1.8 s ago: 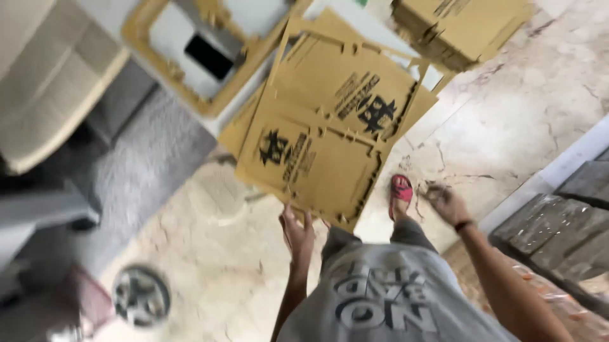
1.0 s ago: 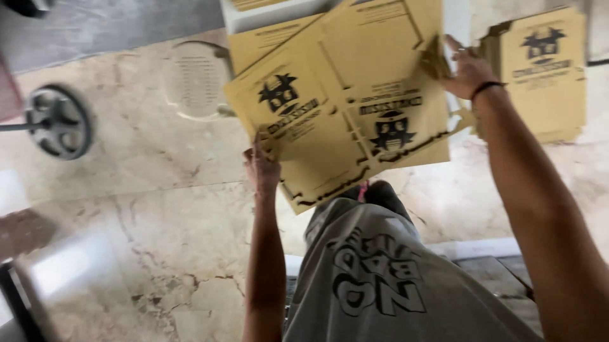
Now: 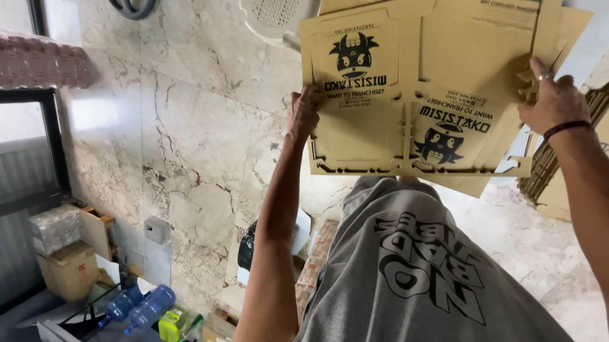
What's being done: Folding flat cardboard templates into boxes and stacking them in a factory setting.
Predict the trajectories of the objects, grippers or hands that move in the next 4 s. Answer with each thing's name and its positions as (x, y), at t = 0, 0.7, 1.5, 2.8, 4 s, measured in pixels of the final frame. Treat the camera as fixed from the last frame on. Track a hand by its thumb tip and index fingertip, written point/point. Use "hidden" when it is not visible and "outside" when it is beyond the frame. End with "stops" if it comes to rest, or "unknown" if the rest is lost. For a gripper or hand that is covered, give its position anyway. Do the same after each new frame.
cardboard offcut frame: (411, 84) (407, 98) (413, 93) (432, 117) (493, 93)
left hand: (303, 112)/(318, 88) (303, 115)/(322, 92) (316, 104)/(320, 96) (327, 112)/(333, 104) (330, 70)/(360, 41)
right hand: (521, 108)/(533, 57) (541, 100)/(526, 72) (546, 91)/(534, 73) (579, 118)/(574, 89) outside

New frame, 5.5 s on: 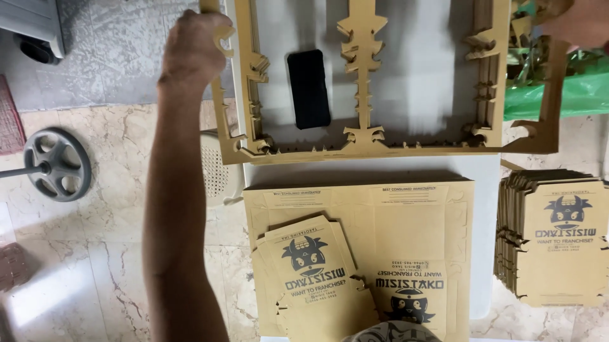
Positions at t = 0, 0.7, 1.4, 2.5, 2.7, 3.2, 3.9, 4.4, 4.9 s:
cardboard offcut frame: (364, 52) (368, 69) (366, 65) (370, 103) stops
bunch of printed cardboard box blanks: (319, 285) (319, 285) (319, 285) (319, 285) (319, 285) (332, 301) outside outside (591, 267)
left hand: (211, 59)/(232, 24) (251, 89)/(258, 47) (286, 169)/(293, 144) (285, 191)/(281, 166) (282, 322)/(247, 316) outside outside outside (558, 302)/(496, 270)

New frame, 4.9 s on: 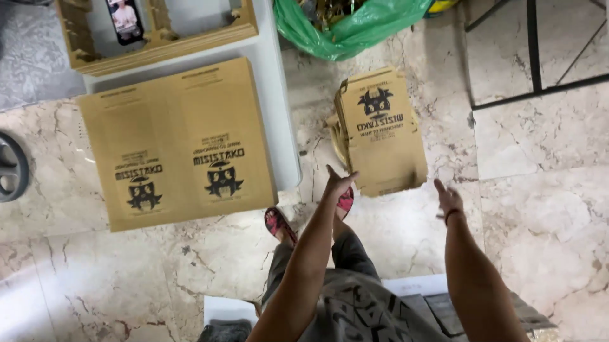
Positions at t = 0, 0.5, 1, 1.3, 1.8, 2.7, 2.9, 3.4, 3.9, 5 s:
bunch of printed cardboard box blanks: (383, 133) (381, 120) (381, 114) (380, 120) (383, 121) (381, 121) (386, 126) stops
left hand: (360, 165)/(327, 158) (363, 92)/(347, 66) (356, 84)/(355, 60) (350, 81)/(348, 70) (345, 88)/(333, 83) (361, 97)/(347, 86) (356, 110)/(337, 85) (133, 192)/(118, 184) (115, 200)/(112, 203) (103, 201)/(104, 201)
right hand: (433, 173)/(445, 178) (412, 155)/(433, 155) (409, 157)/(426, 156) (406, 154)/(427, 148) (416, 108)/(430, 103) (401, 102)/(415, 91) (420, 104)/(439, 93) (288, 192)/(295, 190) (271, 183)/(280, 185) (243, 174)/(268, 175)

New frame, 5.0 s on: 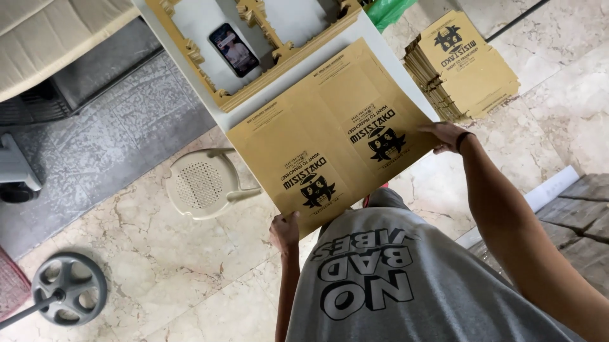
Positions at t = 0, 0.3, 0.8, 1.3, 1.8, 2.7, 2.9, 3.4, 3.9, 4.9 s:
printed die-cut cardboard sheets: (333, 141) (338, 136) (347, 146) (368, 151) (362, 150) (365, 142) (366, 141) (365, 147) (373, 134) (360, 137)
left hand: (299, 213)/(291, 218) (297, 219)/(288, 216) (300, 229)/(286, 224) (332, 232)/(301, 232) (415, 177)/(420, 141) (411, 179)/(418, 142) (422, 181)/(418, 141) (411, 180)/(416, 143) (423, 168)/(417, 136) (407, 128)/(387, 94)
right hand: (417, 129)/(427, 128) (424, 134)/(426, 131) (425, 155)/(424, 157) (445, 166)/(440, 167) (427, 180)/(435, 182) (428, 181)/(433, 182) (433, 176)/(433, 177) (429, 179)/(429, 182) (455, 163)/(452, 165) (425, 119)/(424, 137)

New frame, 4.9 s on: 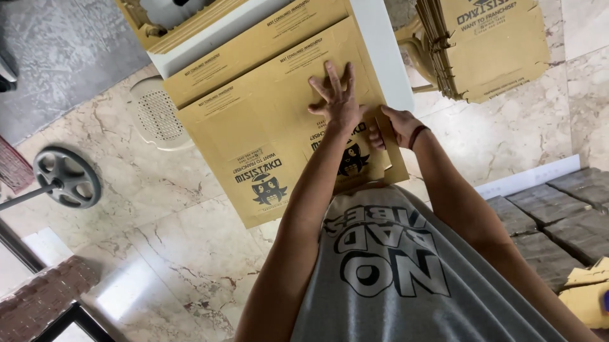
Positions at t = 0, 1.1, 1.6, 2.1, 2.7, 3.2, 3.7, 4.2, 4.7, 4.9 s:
printed die-cut cardboard sheets: (293, 123) (291, 121) (285, 131) (280, 143) (299, 142) (299, 145) (298, 144) (301, 146) (296, 155) (294, 157)
left hand: (364, 111)/(348, 65) (355, 105)/(348, 65) (318, 152)/(322, 119) (325, 171)/(322, 121) (300, 200)/(289, 159) (304, 197)/(289, 159) (303, 195)/(290, 159) (294, 197)/(287, 161) (283, 204)/(268, 160) (279, 197)/(269, 161)
right hand: (382, 108)/(373, 130) (386, 96)/(378, 121) (373, 188)/(366, 190) (307, 191)/(311, 200) (297, 206)/(304, 208) (300, 203)/(304, 202) (300, 198)/(311, 199) (291, 209)/(303, 208) (262, 216)/(260, 228) (258, 221)/(254, 231)

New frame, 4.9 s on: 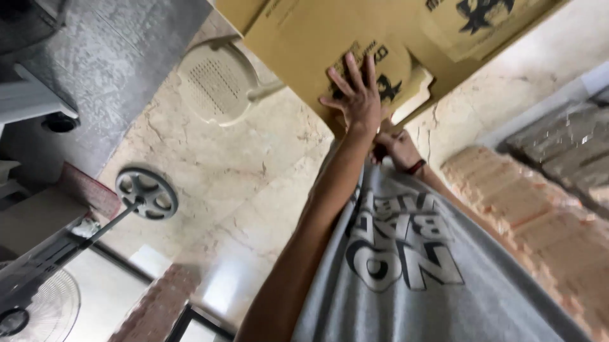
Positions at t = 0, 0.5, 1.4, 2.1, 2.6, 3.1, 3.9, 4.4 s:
printed die-cut cardboard sheets: (404, 28) (391, 13) (390, 3) outside (368, 10) (369, 7) (371, 4) (378, 5)
left hand: (385, 106)/(367, 52) (320, 114)/(313, 119) (356, 95)/(359, 108) (316, 100)/(338, 103) (303, 95)/(327, 103) (302, 88)/(326, 95) (297, 70)/(315, 80) (326, 110)/(330, 110)
right hand: (373, 134)/(372, 149) (357, 136)/(361, 145) (365, 107)/(373, 105) (307, 90)/(338, 89) (308, 92)/(336, 95) (306, 92)/(330, 93) (287, 96)/(312, 97) (404, 43)/(425, 29)

